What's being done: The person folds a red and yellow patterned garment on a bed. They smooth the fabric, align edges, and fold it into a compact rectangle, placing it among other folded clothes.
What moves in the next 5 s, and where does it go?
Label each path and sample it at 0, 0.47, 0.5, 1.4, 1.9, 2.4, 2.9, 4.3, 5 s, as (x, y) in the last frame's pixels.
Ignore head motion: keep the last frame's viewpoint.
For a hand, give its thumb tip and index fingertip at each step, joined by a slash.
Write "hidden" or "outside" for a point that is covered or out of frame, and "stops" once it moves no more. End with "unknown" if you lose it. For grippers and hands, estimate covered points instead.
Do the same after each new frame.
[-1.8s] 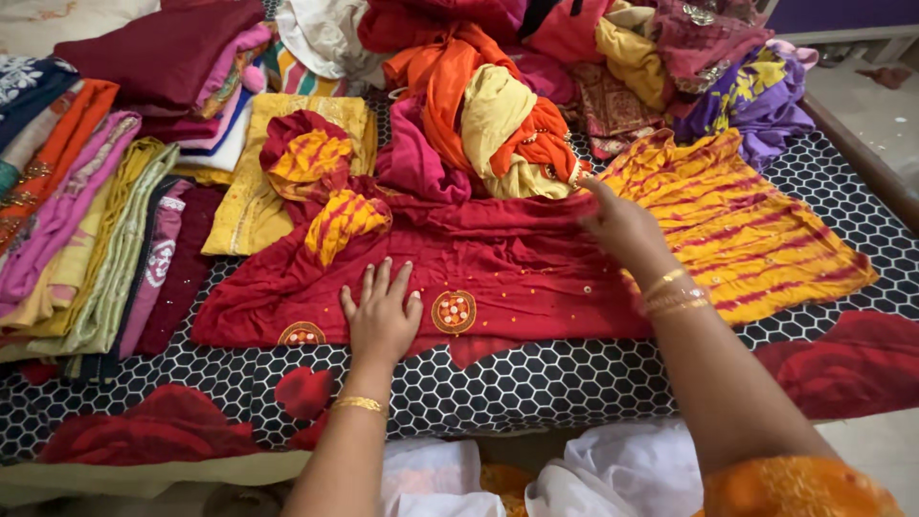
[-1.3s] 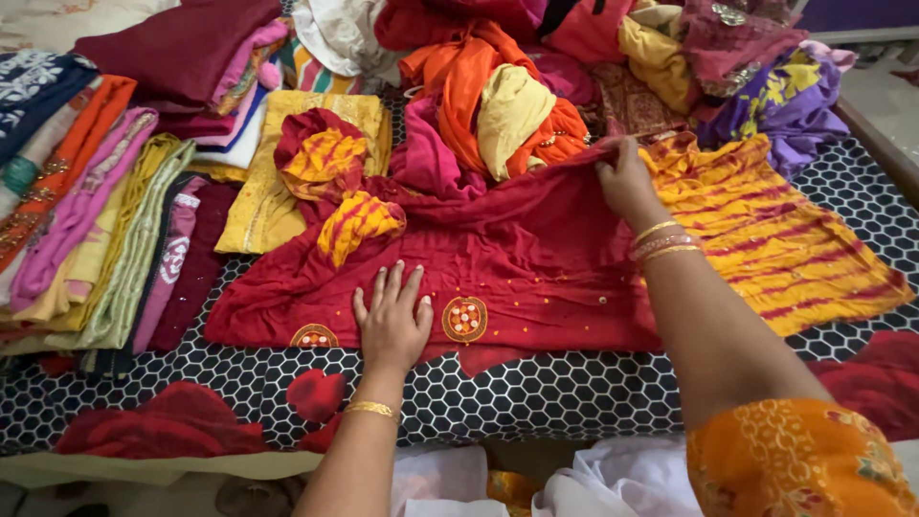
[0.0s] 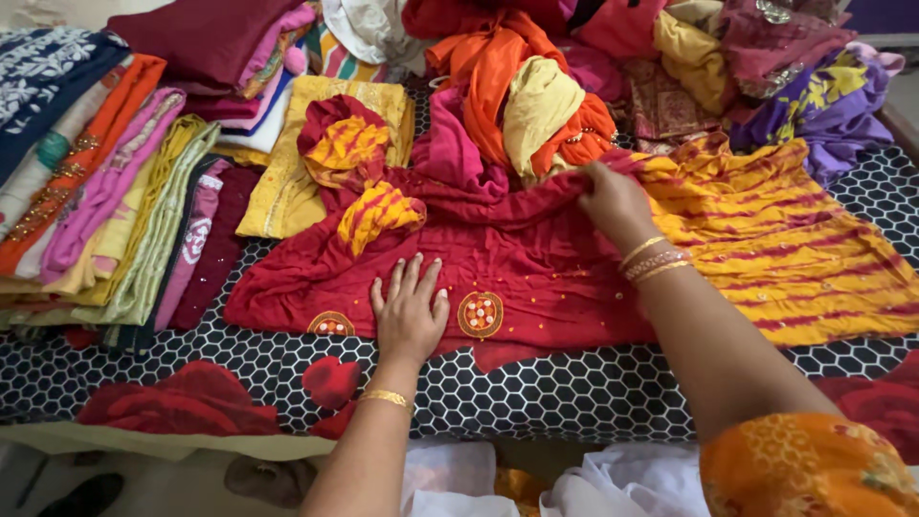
red and yellow patterned garment: (553, 266) (544, 250) (546, 247) (572, 246) (584, 285) (593, 289) (576, 286) (588, 298) (579, 291)
left hand: (443, 295)/(435, 262) (441, 295)/(434, 261) (441, 295)/(434, 261) (541, 318)/(540, 285) (555, 346)/(551, 332) (563, 304)/(549, 264) (557, 294)/(554, 258) (574, 256)/(578, 232) (517, 229)/(512, 225)
right hand: (579, 192)/(587, 161) (589, 174)/(597, 130) (587, 180)/(597, 130) (824, 264)/(878, 236) (880, 285)/(892, 257) (719, 265)/(718, 229) (750, 169)/(750, 160) (795, 233)/(818, 216) (821, 208)/(863, 182)

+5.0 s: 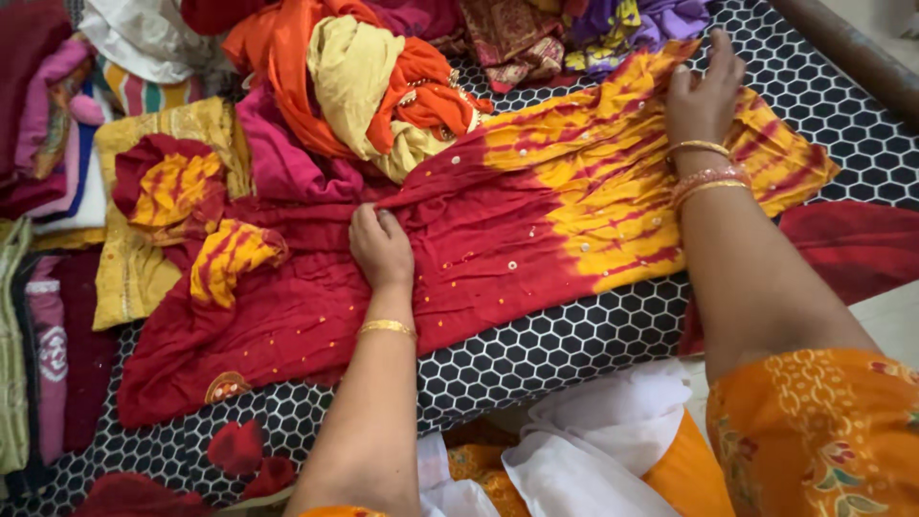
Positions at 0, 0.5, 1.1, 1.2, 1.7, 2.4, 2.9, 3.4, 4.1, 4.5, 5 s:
red and yellow patterned garment: (467, 251) (437, 241) (449, 209) (451, 205) (437, 202) (447, 204) (456, 214) (436, 226) (466, 260) (482, 252) (485, 252)
left hand: (383, 210)/(377, 208) (548, 146)/(546, 137) (598, 57)/(586, 66) (600, 39)/(586, 55) (601, 63)/(609, 62) (634, 59)/(639, 44) (663, 68)/(666, 61) (555, 166)/(551, 115) (486, 178)/(478, 157) (485, 162)/(478, 154) (456, 179)/(456, 165)
right hand: (683, 67)/(715, 23) (672, 78)/(681, 62) (671, 86)/(666, 73) (670, 84)/(664, 73) (668, 81)/(655, 66) (656, 76)/(655, 68) (662, 85)/(664, 50) (690, 68)/(687, 54) outside (765, 1)/outside (812, 2)/outside

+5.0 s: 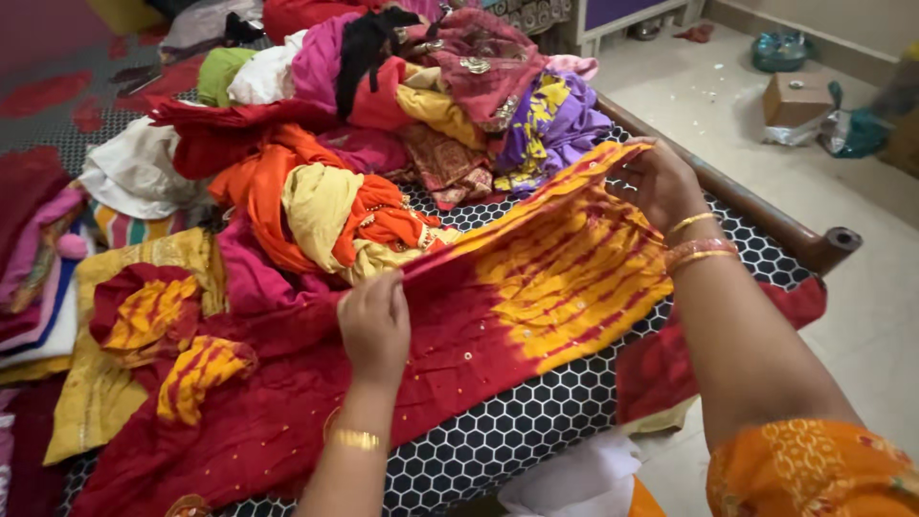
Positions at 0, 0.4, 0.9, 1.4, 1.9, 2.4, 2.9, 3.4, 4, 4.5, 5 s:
red and yellow patterned garment: (431, 352) (442, 360) (437, 339) (398, 353) (398, 362) (417, 360) (422, 360) (421, 360) (438, 334) (439, 335) (424, 350)
left hand: (400, 291)/(399, 279) (428, 347)/(434, 335) (460, 374)/(456, 368) (480, 314)/(461, 282) (479, 321)/(458, 286) (502, 303)/(481, 276) (658, 298)/(639, 261) (632, 258)/(615, 249) (631, 196)/(621, 194) (619, 184)/(616, 172) (689, 249)/(659, 208)
right hand: (645, 151)/(631, 148) (649, 204)/(651, 202) (669, 239)/(668, 226) (532, 278)/(524, 247) (700, 201)/(688, 203) (688, 255)/(680, 251) (697, 254)/(702, 262) (718, 256)/(721, 261) (732, 258)/(734, 261) (742, 257)/(737, 251) (736, 264)/(741, 261)

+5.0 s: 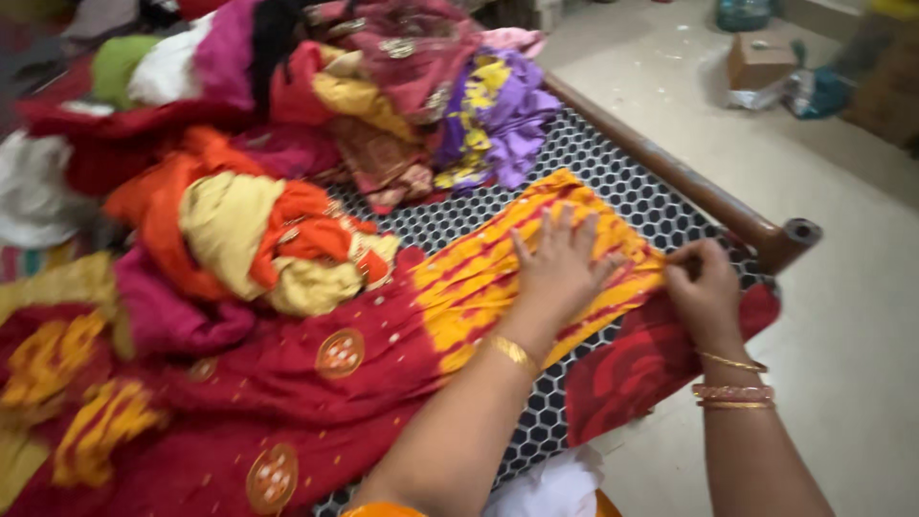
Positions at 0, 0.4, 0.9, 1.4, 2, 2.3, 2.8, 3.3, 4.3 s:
red and yellow patterned garment: (352, 388) (333, 403) (341, 392) (323, 396) (328, 387) (270, 431) (253, 419) (295, 395) (314, 400)
left hand: (623, 258)/(592, 212) (448, 348)/(426, 306) (412, 333)/(398, 301) (400, 402)/(380, 353) (424, 423)/(403, 367) (424, 426)/(404, 369) (413, 447)/(392, 393) (409, 425)/(401, 382) outside/(262, 484)
right hand: (673, 265)/(679, 261) (581, 260)/(559, 241) (485, 277)/(481, 243) (530, 250)/(541, 208) (532, 249)/(529, 203) (397, 330)/(355, 296) (446, 295)/(452, 259) (484, 258)/(462, 234) (353, 449)/(327, 412)

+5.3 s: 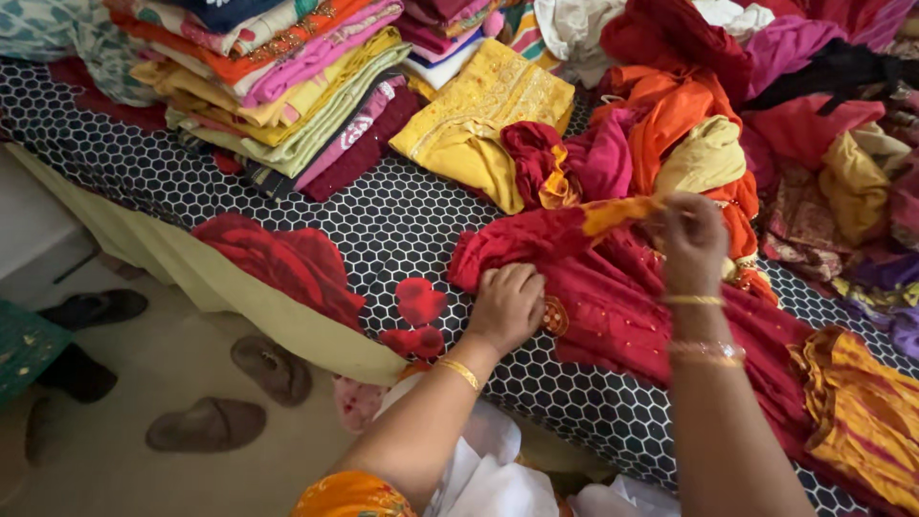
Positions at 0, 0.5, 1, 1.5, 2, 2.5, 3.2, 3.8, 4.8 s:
red and yellow patterned garment: (646, 302) (666, 328) (682, 323) (694, 338) (699, 340) (707, 328) (692, 333) (690, 333) (686, 327)
left hand: (540, 297)/(540, 278) (509, 285)/(513, 271) (492, 283)/(484, 249) (466, 268)/(470, 262) (467, 276)/(467, 269) (466, 274)/(466, 267) (469, 276)/(469, 265) (469, 273)/(470, 261) (463, 266)/(457, 253)
right hand: (666, 212)/(667, 208) (685, 296)/(683, 291) (682, 321)/(677, 301) (679, 347)/(682, 308) (668, 309)/(661, 291) (665, 336)/(659, 322) (702, 308)/(714, 283) (681, 326)/(703, 286) (686, 330)/(696, 307)

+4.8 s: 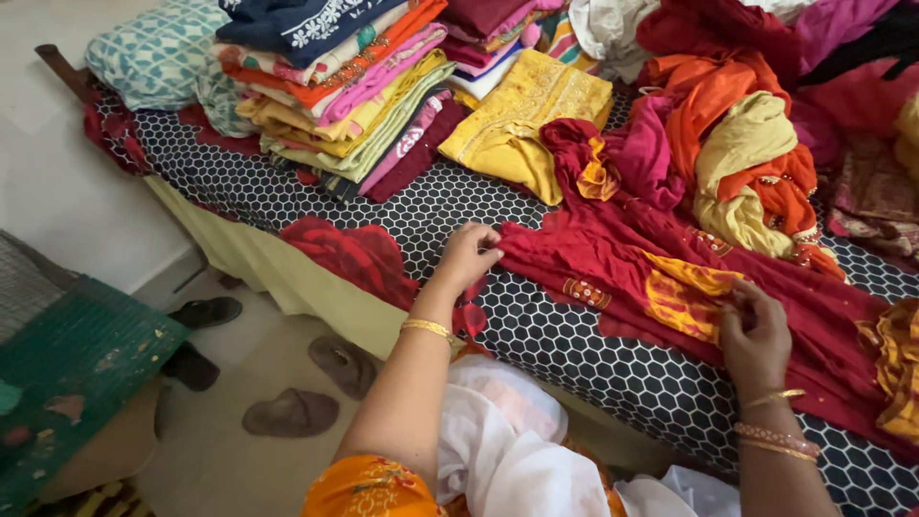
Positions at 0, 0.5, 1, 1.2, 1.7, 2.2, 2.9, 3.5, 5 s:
red and yellow patterned garment: (725, 302) (725, 294) (742, 316) (780, 320) (761, 317) (760, 312) (766, 301) (763, 289) (776, 311)
left hand: (500, 253)/(494, 242) (510, 242)/(503, 229) (503, 239)/(497, 228) (513, 222)/(518, 206) (701, 347)/(713, 307) (701, 350)/(707, 309) (601, 206)/(596, 186) (692, 333)/(711, 310) (568, 175)/(567, 164)
right hand: (727, 306)/(737, 283) (728, 308)/(734, 282) (736, 308)/(740, 289) (738, 318)/(742, 287) (754, 311)/(755, 285) (721, 306)/(735, 295) (711, 319)/(717, 300) (713, 316)/(733, 285) (707, 300)/(727, 271)

